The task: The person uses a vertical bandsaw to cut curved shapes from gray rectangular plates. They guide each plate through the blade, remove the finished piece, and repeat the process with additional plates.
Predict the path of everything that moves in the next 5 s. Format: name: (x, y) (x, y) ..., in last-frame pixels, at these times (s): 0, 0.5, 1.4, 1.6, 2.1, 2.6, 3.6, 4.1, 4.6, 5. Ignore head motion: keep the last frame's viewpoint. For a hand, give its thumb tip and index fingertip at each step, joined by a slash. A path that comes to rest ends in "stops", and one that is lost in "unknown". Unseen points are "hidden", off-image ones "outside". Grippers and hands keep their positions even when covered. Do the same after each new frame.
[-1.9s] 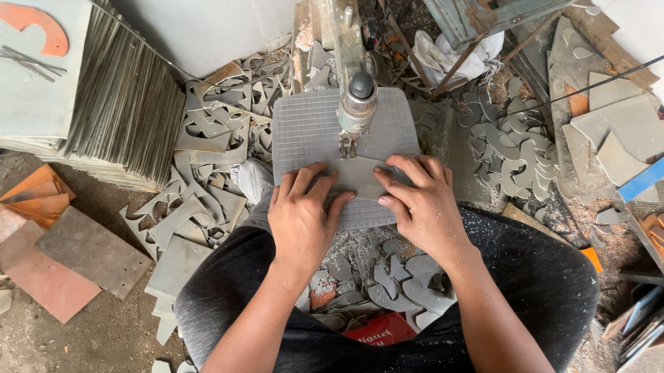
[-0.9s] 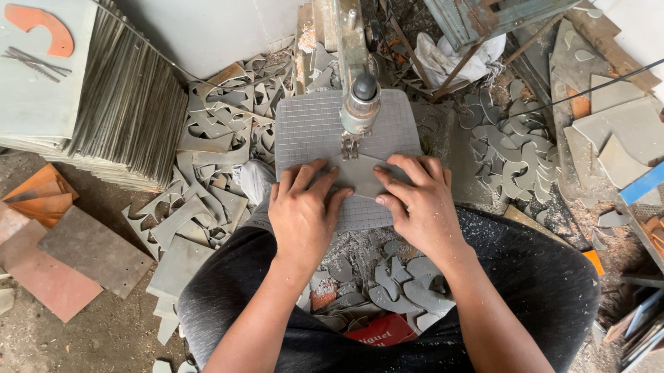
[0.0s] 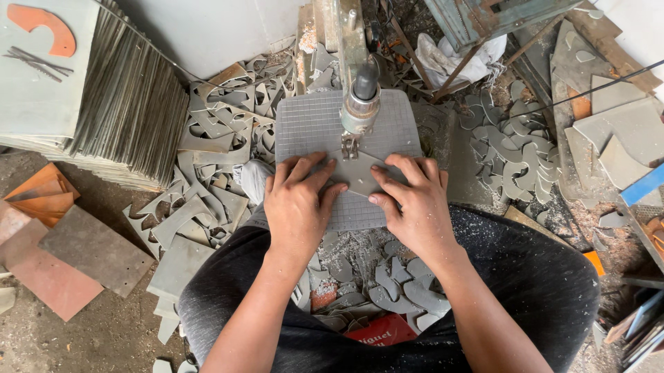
left hand: (343, 189)/(331, 163) (343, 187)/(331, 160) (357, 186)/(328, 152) (359, 184)/(328, 151) (360, 182)/(329, 147) (359, 180)/(331, 143) (353, 177)/(333, 136) (352, 176)/(336, 132) (348, 171)/(331, 132) (354, 186)/(333, 151)
right hand: (371, 202)/(374, 177) (371, 199)/(374, 174) (369, 195)/(375, 169) (367, 194)/(376, 169) (373, 198)/(376, 173) (380, 199)/(375, 173) (373, 199)/(375, 167) (369, 200)/(383, 165) (365, 198)/(384, 167) (364, 197)/(382, 171)

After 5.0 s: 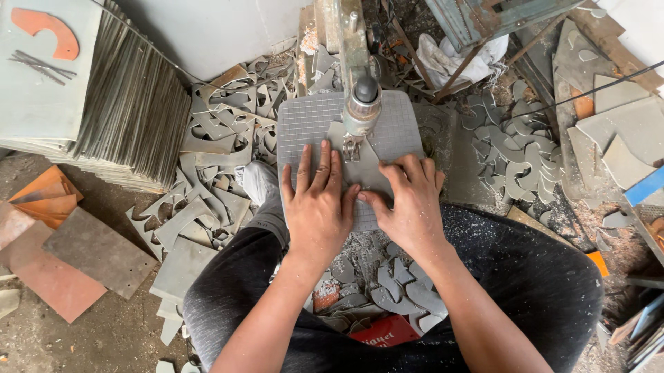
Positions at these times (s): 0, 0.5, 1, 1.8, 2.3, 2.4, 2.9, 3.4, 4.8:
gray plate with pointed end: (360, 167) (361, 168) (361, 169) (358, 169) (356, 168) (356, 167) (354, 165) (353, 161) (352, 152)
left hand: (354, 186)/(333, 152) (355, 182)/(335, 146) (349, 180)/(336, 141) (344, 175)/(340, 135) (341, 169)/(340, 133) (340, 167)/(339, 130) (350, 186)/(330, 156) (353, 201)/(334, 161) (325, 190)/(322, 158)
right hand: (364, 197)/(381, 171) (375, 200)/(380, 170) (382, 196)/(378, 174) (383, 195)/(376, 171) (376, 197)/(374, 174) (375, 197)/(373, 174) (368, 197)/(372, 170) (369, 194)/(370, 170) (374, 191)/(368, 168)

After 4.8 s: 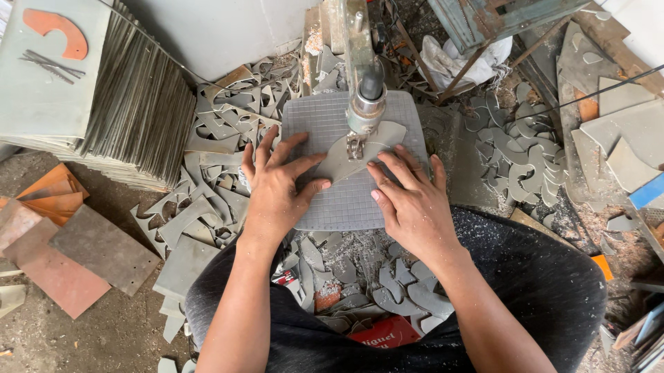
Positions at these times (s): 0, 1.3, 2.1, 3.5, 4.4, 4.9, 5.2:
gray plate with pointed end: (356, 153) (359, 148) (361, 145) (387, 149) hidden hidden hidden
left hand: (329, 190)/(326, 158) (321, 173)/(311, 156) (320, 156)/(309, 137) (331, 184)/(330, 176) (377, 261)/(378, 242) (372, 295)/(367, 290) (350, 286)/(357, 276)
right hand: (377, 192)/(372, 169) (380, 196)/(376, 166) (376, 200)/(374, 168) (403, 178)/(409, 162) (381, 283)/(380, 268) (391, 220)/(397, 222) (388, 216)/(396, 220)

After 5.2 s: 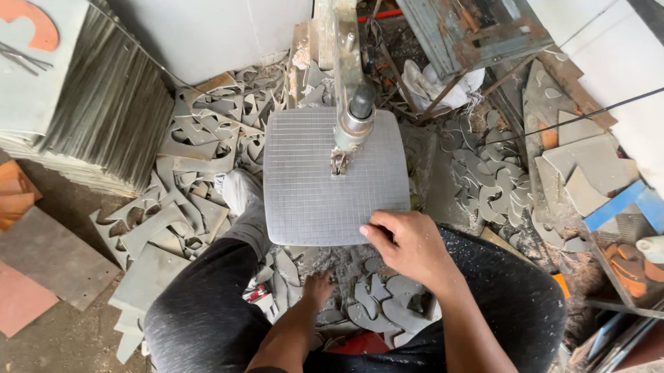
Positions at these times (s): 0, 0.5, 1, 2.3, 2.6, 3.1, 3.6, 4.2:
gray plate with wavy edge: hidden hidden hidden (352, 212) (392, 222) (350, 213) (352, 198) (350, 181)
left hand: (328, 295)/(335, 285) (346, 303)/(347, 280) (370, 321)/(362, 298) (331, 220)/(320, 192) (386, 270)/(372, 215) (346, 216)/(333, 197) (331, 216)/(323, 193) (332, 206)/(320, 187)
right hand: (363, 227)/(372, 231) (363, 224)/(373, 229) (362, 222)/(376, 227) (378, 206)/(375, 196) (406, 226)/(400, 202) (367, 237)/(374, 191) (377, 211)/(374, 185) (367, 191)/(366, 172)

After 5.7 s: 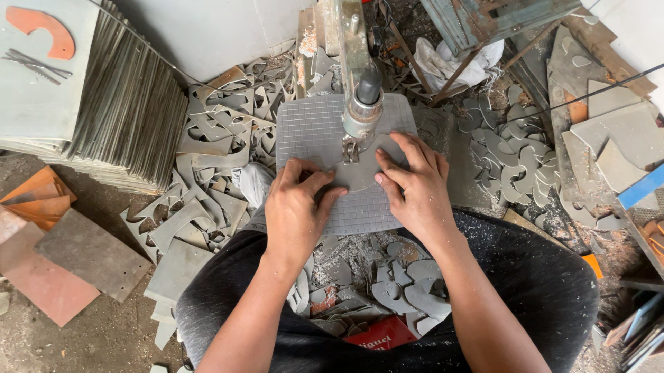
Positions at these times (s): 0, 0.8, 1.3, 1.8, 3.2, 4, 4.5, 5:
left hand: (343, 193)/(331, 175) (336, 186)/(327, 161) (332, 181)/(326, 154) (350, 199)/(323, 165) (351, 182)/(319, 149) (358, 180)/(323, 133) (355, 178)/(328, 129) (348, 177)/(332, 143)
right hand: (378, 179)/(377, 159) (378, 183)/(378, 161) (374, 185)/(379, 165) (369, 184)/(378, 167) (375, 192)/(375, 174) (378, 203)/(368, 179) (370, 204)/(384, 168) (363, 205)/(382, 179)

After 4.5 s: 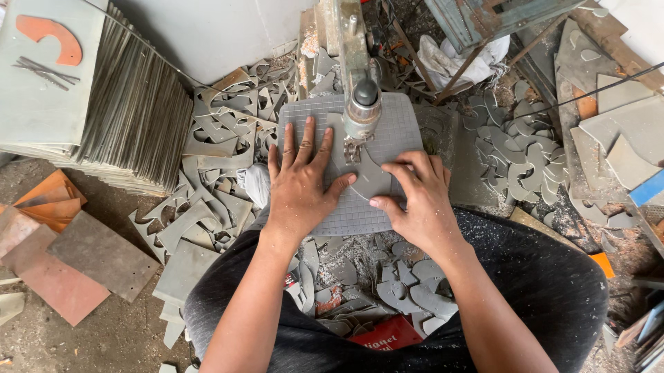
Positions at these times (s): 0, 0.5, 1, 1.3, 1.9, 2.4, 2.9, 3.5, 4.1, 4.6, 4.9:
gray plate with wavy edge: (357, 165) (357, 163) (357, 164) (357, 164) (355, 162) (353, 161) (355, 159) (356, 155) (360, 151) (361, 146) (361, 145)
left hand: (356, 179)/(328, 130) (349, 178)/(332, 144) (358, 190)/(333, 148) (352, 187)/(336, 143) (351, 185)/(340, 139) (346, 182)/(340, 137) (353, 197)/(333, 169) (352, 195)/(334, 163) (346, 189)/(333, 158) (343, 187)/(335, 151) (340, 186)/(335, 148)
right hand: (371, 205)/(385, 169) (365, 207)/(384, 180) (359, 208)/(380, 181) (367, 210)/(377, 185) (361, 205)/(373, 184) (356, 201)/(371, 185) (362, 199)/(373, 184) (391, 190)/(376, 143) (389, 187)/(371, 151) (384, 187)/(370, 157) (383, 187)/(370, 157)

